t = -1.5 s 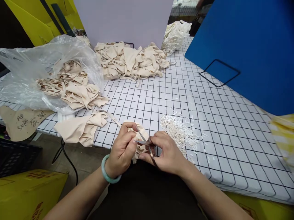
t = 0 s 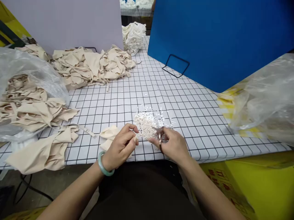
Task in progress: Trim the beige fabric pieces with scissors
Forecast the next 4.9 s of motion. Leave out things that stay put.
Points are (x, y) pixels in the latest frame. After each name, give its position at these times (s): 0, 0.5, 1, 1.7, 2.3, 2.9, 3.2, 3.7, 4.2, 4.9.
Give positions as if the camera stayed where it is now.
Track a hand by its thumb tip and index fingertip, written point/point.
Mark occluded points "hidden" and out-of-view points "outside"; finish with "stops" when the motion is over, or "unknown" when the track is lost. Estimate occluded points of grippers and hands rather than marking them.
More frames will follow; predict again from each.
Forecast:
metal scissors: (159, 134) (124, 141) (126, 133) (118, 145) (106, 87) (76, 133) (105, 116) (118, 124) (110, 144) (104, 136)
beige fabric piece with strap: (112, 137) (111, 147) (109, 151) (112, 150) hidden hidden hidden hidden hidden hidden
beige fabric piece with strap: (42, 152) (42, 152) (42, 152) (42, 152) (42, 152) (45, 150) (42, 118) (51, 113) (77, 141) (74, 149)
left hand: (136, 137)/(136, 147) (105, 144)/(106, 140) (98, 147)/(97, 149) (110, 159)/(114, 154) (113, 92)/(114, 85) (53, 157)/(56, 145) (30, 115)/(41, 108) (79, 129)/(80, 132) (100, 156)/(101, 155) (92, 157)/(106, 161)
right hand: (149, 138)/(159, 139) (120, 152)/(123, 145) (114, 143)/(119, 139) (112, 154)/(112, 147) (105, 96)/(110, 98) (80, 138)/(79, 133) (97, 122)/(104, 118) (110, 131)/(118, 129) (113, 147)/(108, 143) (100, 142)/(100, 136)

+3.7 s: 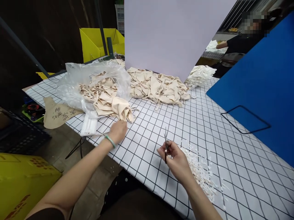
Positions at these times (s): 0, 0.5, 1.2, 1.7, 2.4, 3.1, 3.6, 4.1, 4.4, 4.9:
metal scissors: (166, 147) (151, 160) (158, 152) (190, 151) (172, 183) (173, 185) (178, 188) (230, 199) (197, 192) (163, 152)
beige fabric piece with strap: (121, 109) (139, 143) (138, 150) (156, 160) (155, 158) (159, 157) (163, 158) (169, 161) (167, 175) (154, 168)
left hand: (128, 129)/(128, 132) (147, 167)/(145, 167) (144, 165)/(152, 177) (155, 173)/(161, 180) (164, 167)/(166, 182) (166, 172)/(170, 187) (176, 177)/(178, 190) (195, 180)/(192, 193) (174, 166)/(179, 175) (155, 135)/(157, 139)
right hand: (157, 148)/(163, 150) (152, 164)/(151, 158) (151, 155)/(155, 150) (164, 158)/(171, 153) (162, 196)/(174, 196) (161, 199)/(181, 205) (169, 197)/(186, 209) (207, 197)/(208, 194) (177, 189)/(183, 190) (155, 159)/(158, 151)

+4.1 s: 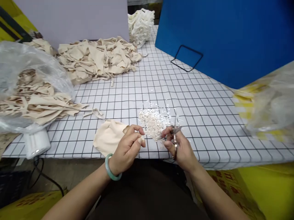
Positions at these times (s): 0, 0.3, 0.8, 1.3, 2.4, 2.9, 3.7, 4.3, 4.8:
metal scissors: (175, 133) (152, 143) (118, 128) (111, 121) (120, 145) (122, 147) (164, 135) (108, 65) (83, 103)
beige fabric piece with strap: (111, 137) (119, 148) (105, 149) (99, 138) (106, 148) (110, 146) (123, 143) (102, 80) hidden
left hand: (143, 137)/(146, 148) (121, 137)/(130, 141) (92, 119)/(97, 121) (98, 143)/(107, 144) (99, 142)/(108, 151) (105, 145)/(113, 154) (140, 133)/(141, 144) (99, 82)/(100, 76) (93, 122)/(92, 114)
right hand: (158, 143)/(163, 139) (136, 152)/(143, 148) (113, 138)/(113, 129) (98, 128)/(104, 125) (110, 159)/(129, 155) (112, 160)/(132, 156) (155, 140)/(164, 146) (106, 81)/(108, 78) (82, 109)/(85, 105)

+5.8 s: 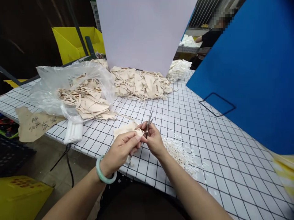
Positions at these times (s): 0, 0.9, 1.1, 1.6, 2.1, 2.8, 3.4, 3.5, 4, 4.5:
metal scissors: (148, 126) (160, 165) (161, 165) (161, 166) (176, 171) (170, 156) (142, 119) (146, 122) (144, 145) (148, 165)
beige fabric piece with strap: (129, 132) (138, 147) (140, 148) (142, 147) (151, 148) (138, 156) (127, 133) (126, 134) (133, 141) (130, 147)
left hand: (142, 135)/(146, 144) (153, 155)/(153, 168) (156, 158)/(157, 171) (157, 159)/(161, 169) (175, 162)/(175, 172) (132, 140)/(133, 141) (127, 143)/(138, 151) (129, 143)/(138, 148) (133, 144)/(139, 148) (139, 159)/(143, 167)
right hand: (137, 134)/(144, 129) (151, 177)/(162, 176) (151, 176)/(166, 180) (151, 175)/(164, 179) (169, 172)/(182, 187) (158, 158)/(162, 154) (132, 126)/(135, 124) (133, 129)/(136, 127) (131, 151)/(135, 147) (139, 178)/(149, 177)

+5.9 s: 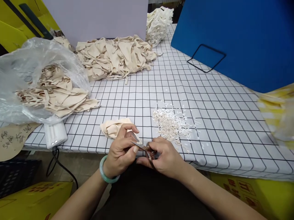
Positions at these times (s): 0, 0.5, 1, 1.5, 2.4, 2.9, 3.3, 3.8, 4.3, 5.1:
metal scissors: (147, 149) (177, 138) (128, 124) (137, 79) (182, 136) (186, 142) (158, 154) (124, 115) (131, 120) (140, 127)
beige fabric piece with strap: (116, 128) (123, 128) (123, 131) hidden hidden hidden hidden hidden hidden hidden
bunch of beige fabric pieces: (66, 100) (66, 100) (66, 100) (66, 100) (66, 100) (66, 100) (66, 100) (66, 100) (75, 105) outside
left hand: (139, 146)/(144, 153) (153, 139)/(151, 147) (120, 125)/(122, 124) (117, 85)/(116, 71) (168, 122)/(178, 117) (221, 159)/(195, 125) (174, 172)/(177, 142) (97, 113)/(102, 106) (59, 94)/(55, 92) unknown
right hand: (135, 160)/(152, 159) (164, 142)/(175, 142) (129, 125)/(127, 123) (128, 83)/(137, 86) (173, 142)/(176, 137) (184, 150)/(184, 146) (157, 169)/(147, 153) (117, 121)/(123, 117) unknown

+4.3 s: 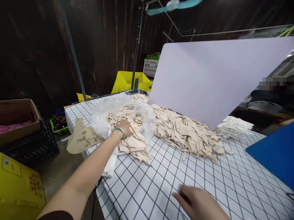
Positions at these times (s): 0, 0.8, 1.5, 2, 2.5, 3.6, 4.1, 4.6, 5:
bunch of beige fabric pieces: (133, 141) (134, 89) (152, 183) (154, 182) (160, 205) (163, 211) stops

